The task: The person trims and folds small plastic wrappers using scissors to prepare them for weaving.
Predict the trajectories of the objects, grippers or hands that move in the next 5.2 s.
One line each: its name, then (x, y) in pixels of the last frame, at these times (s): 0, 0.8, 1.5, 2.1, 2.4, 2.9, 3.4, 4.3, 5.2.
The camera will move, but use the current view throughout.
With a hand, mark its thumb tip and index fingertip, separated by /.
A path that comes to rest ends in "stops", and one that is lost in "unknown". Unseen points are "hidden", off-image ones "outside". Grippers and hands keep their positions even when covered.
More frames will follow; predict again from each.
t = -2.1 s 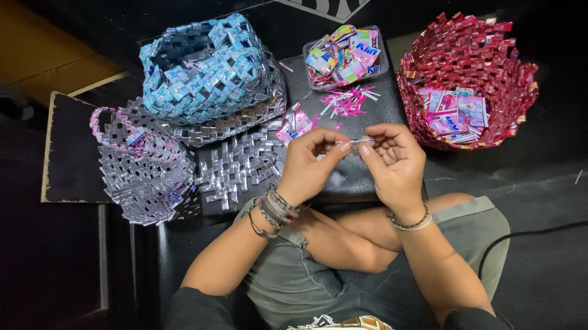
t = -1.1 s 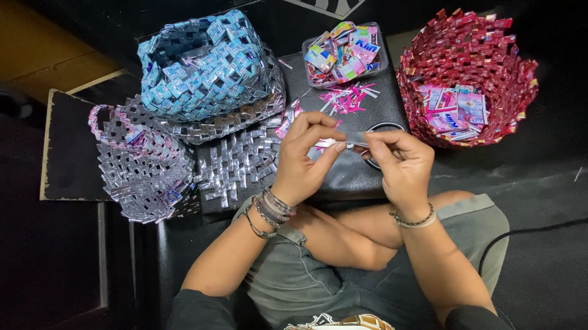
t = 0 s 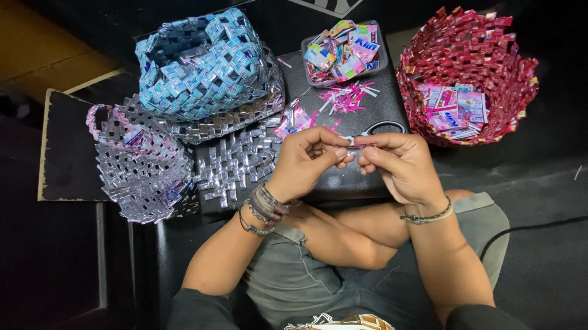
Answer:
small silver and pink plastic wrapper: (355, 150) (357, 164) (355, 158) (352, 153) (356, 149) (362, 149) (355, 144) (349, 139) (350, 139)
left hand: (345, 151)/(348, 141) (347, 152)/(360, 154) (346, 159)/(351, 166) (336, 142)/(345, 161) (347, 150)/(349, 159) (351, 148)/(354, 156) (341, 137)/(349, 147) (347, 149)/(351, 146) (347, 152)/(345, 150)
right hand: (369, 150)/(362, 138) (373, 160)/(367, 163) (363, 152)/(359, 157) (367, 146)/(365, 150) (365, 146)/(364, 150) (359, 147)/(359, 145) (370, 138)/(365, 139) (362, 144)/(370, 125) (362, 146)/(371, 124)

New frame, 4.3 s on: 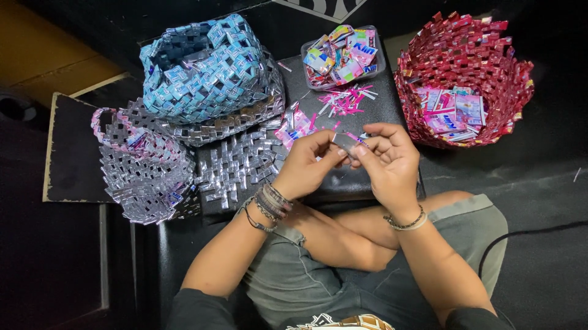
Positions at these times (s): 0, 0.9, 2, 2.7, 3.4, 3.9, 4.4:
small silver and pink plastic wrapper: (347, 142) (348, 141) (346, 138) (341, 152) (330, 161) (324, 161) (321, 156)
left hand: (345, 152)/(349, 148) (345, 154)/(343, 153) (343, 146)/(341, 144) (332, 142)/(342, 140) (319, 165)/(314, 153) (308, 155)/(303, 159) (303, 152)/(310, 147)
right hand: (360, 147)/(368, 128) (359, 149)/(369, 128) (353, 146)/(355, 139) (339, 176)/(346, 156) (345, 162)/(361, 152) (339, 157)/(352, 161) (334, 151)/(340, 146)

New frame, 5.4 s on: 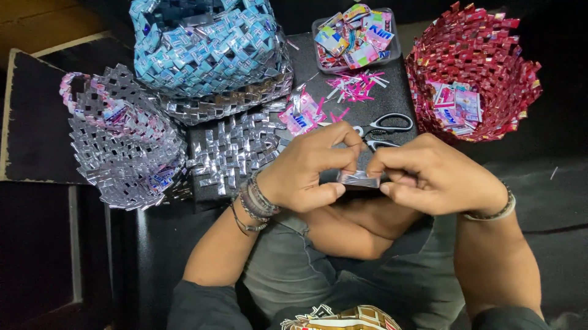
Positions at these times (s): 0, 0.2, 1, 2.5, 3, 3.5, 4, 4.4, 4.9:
small silver and pink plastic wrapper: (359, 180) (354, 174) (357, 144) (361, 138) (357, 121) (375, 133) (366, 134) (374, 136) (369, 139)
left hand: (338, 191)/(343, 179) (337, 181)/(339, 172) (352, 141)/(351, 146) (349, 131)/(349, 138) (350, 123)/(345, 118) (369, 144)/(372, 132) (363, 137)/(366, 126) (363, 136)/(375, 130) (365, 140)/(366, 140)
right hand: (395, 193)/(379, 187) (389, 184)/(372, 182) (367, 143)/(366, 144) (385, 132)/(378, 126) (371, 133)/(379, 114) (367, 144)/(372, 123) (371, 139)/(374, 122) (374, 137)/(375, 128) (366, 141)/(370, 141)

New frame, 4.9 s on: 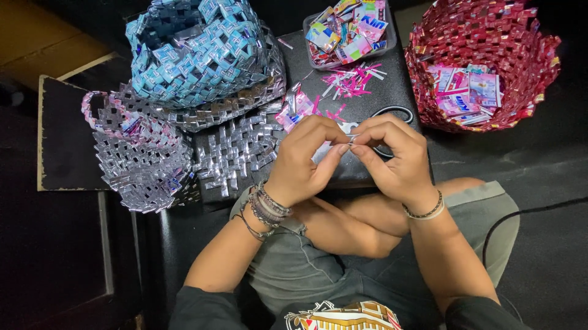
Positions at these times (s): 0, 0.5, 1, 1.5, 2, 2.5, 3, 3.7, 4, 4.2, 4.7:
small silver and pink plastic wrapper: (352, 141) (348, 138) (351, 140) (347, 140) (353, 136) (353, 132) (353, 127) (355, 135) (351, 136) (345, 137) (352, 139)
left hand: (345, 143)/(347, 143) (347, 140)/(347, 130) (345, 140)/(350, 131) (344, 143)/(348, 128) (343, 139)/(345, 136) (340, 134)/(344, 138) (335, 129)/(341, 135) (340, 140)/(345, 126) (344, 143)/(344, 129) (348, 142)/(349, 136) (353, 142)/(354, 140)
right hand: (351, 143)/(356, 143) (352, 141)/(360, 132) (356, 147)/(360, 137) (361, 140)/(366, 128) (353, 138)/(353, 133) (363, 131)/(360, 133) (370, 127)/(362, 117) (368, 138)/(368, 121) (366, 139)/(367, 126) (362, 140)/(365, 125) (362, 139)/(360, 136)

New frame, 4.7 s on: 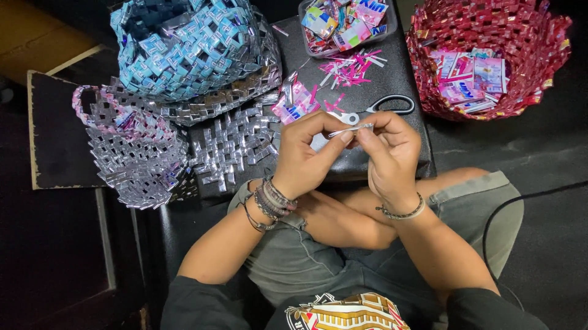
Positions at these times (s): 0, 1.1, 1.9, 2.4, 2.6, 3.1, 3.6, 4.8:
small silver and pink plastic wrapper: (350, 130) (353, 111) (357, 122) (354, 128) (352, 129) (348, 127) (354, 122) (349, 118)
left hand: (351, 133)/(351, 131) (350, 128)/(350, 110) (343, 128)/(346, 115) (343, 131)/(350, 126) (341, 131)/(345, 131) (345, 130)/(347, 116) (346, 124)/(348, 119) (337, 121)/(341, 109)
right hand: (361, 130)/(359, 126) (350, 129)/(361, 99) (365, 123)/(367, 106) (362, 129)/(361, 119) (356, 132)/(358, 125) (364, 127)/(365, 124) (358, 123)/(357, 120) (366, 120)/(364, 112)

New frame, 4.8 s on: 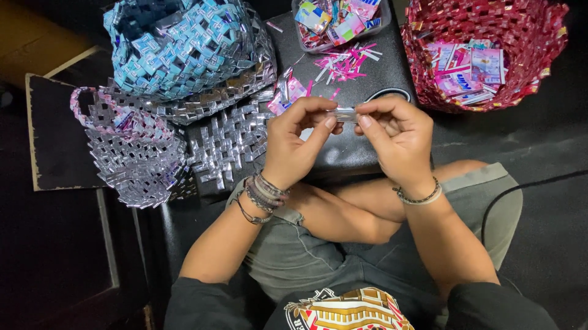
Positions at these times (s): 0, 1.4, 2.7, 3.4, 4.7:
small silver and pink plastic wrapper: (345, 114) (340, 102) (344, 123) (348, 118) (352, 116)
left hand: (332, 117)/(336, 104) (345, 122)/(340, 108) (340, 124)/(343, 118) (333, 121)/(336, 121) (342, 121)/(344, 115)
right hand: (361, 116)/(360, 107) (342, 128)/(346, 102) (346, 124)/(352, 121) (363, 113)/(365, 100) (370, 108)/(360, 104)

